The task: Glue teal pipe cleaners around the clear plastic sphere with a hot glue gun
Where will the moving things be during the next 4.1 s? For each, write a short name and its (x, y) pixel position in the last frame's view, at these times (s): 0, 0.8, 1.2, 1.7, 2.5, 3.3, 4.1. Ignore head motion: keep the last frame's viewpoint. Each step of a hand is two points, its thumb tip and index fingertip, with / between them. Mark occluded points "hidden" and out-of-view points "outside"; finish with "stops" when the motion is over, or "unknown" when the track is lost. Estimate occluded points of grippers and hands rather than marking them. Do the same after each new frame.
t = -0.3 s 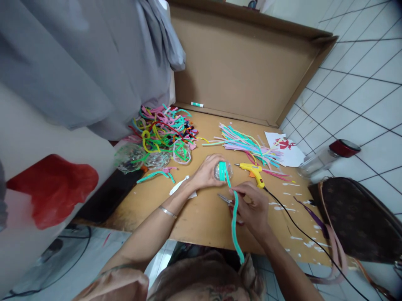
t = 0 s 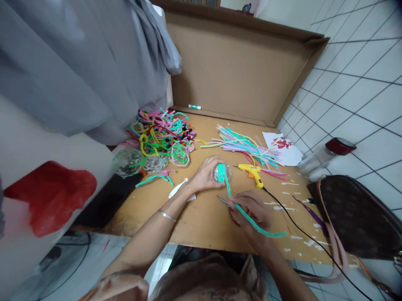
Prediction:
long teal pipe cleaner: (241, 210) (256, 164) (236, 129) (216, 127) (185, 139) (243, 129) (190, 137)
right hand: (222, 205)/(220, 206) (237, 163)/(234, 167) (236, 110)/(233, 118) (234, 119)/(231, 121) (218, 168)/(212, 169) (215, 164)/(213, 168) (234, 169)/(240, 169)

